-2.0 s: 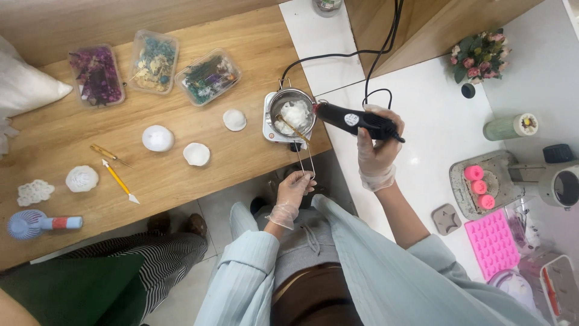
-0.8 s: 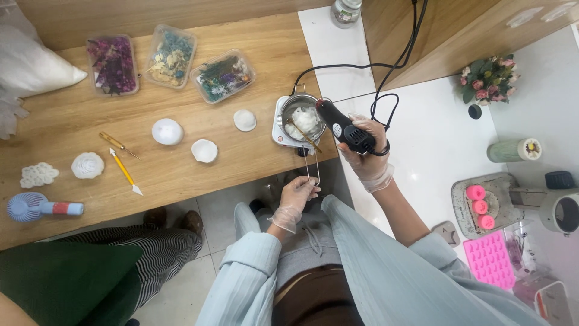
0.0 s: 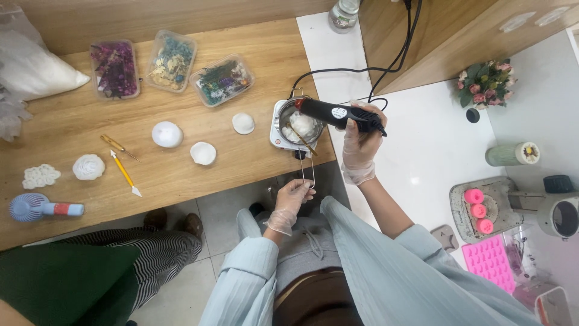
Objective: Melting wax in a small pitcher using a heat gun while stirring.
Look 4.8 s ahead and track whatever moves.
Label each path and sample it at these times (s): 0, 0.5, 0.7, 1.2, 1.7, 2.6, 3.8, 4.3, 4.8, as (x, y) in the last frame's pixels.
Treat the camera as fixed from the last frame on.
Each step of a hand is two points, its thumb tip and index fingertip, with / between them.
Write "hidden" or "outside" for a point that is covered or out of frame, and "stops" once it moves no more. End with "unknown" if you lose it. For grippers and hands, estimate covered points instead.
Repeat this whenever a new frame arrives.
black heat gun: (337, 114) (341, 115) (344, 115) (346, 115) (344, 116) (339, 113) (345, 116) (348, 115) (352, 122)
right hand: (349, 121)/(365, 107) (354, 119)/(367, 104) (357, 118)/(369, 103) (359, 118)/(370, 104) (359, 117)/(370, 103) (356, 113)/(365, 100) (360, 117)/(373, 105) (350, 121)/(368, 105) (347, 125)/(364, 109)

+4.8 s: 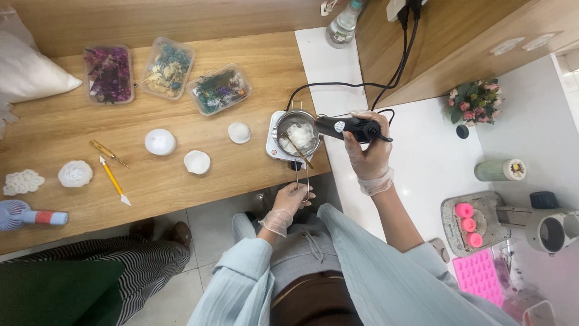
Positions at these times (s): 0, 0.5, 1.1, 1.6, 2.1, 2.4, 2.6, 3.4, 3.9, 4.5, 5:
black heat gun: (348, 129) (340, 123) (334, 122) (333, 120) (335, 119) (334, 113) (334, 100) (334, 88) (329, 85) (321, 87) (318, 90)
thin wooden stirring stick: (299, 151) (299, 151) (299, 151) (299, 151) (299, 151) (299, 151) (299, 151) (295, 140) (289, 136) stops
left hand: (306, 187)/(309, 189) (306, 188)/(309, 190) (303, 189)/(309, 193) (301, 189)/(306, 194) (299, 188)/(304, 194) (297, 183)/(298, 185) (292, 175)/(277, 164) (304, 161)/(305, 157) (293, 154)/(290, 149) stops
right hand: (343, 131)/(360, 116) (335, 127)/(354, 111) (330, 123)/(349, 110) (331, 119)/(351, 108) (334, 115)/(352, 107) (333, 103)/(350, 98) (330, 86)/(348, 81) (323, 75)/(341, 68) (317, 76)/(335, 63) (304, 84)/(321, 65) (301, 88)/(318, 66)

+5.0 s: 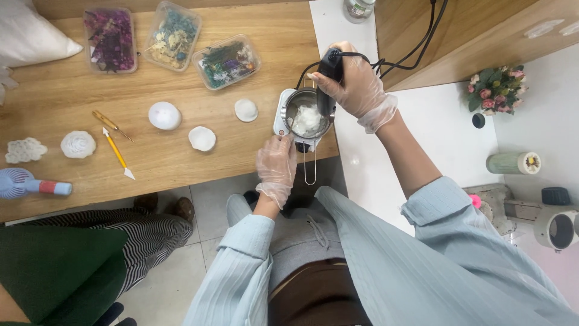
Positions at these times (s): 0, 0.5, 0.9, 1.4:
right hand: (311, 79)/(329, 55) (310, 80)/(329, 56) (313, 79)/(332, 59) (323, 69)/(341, 64)

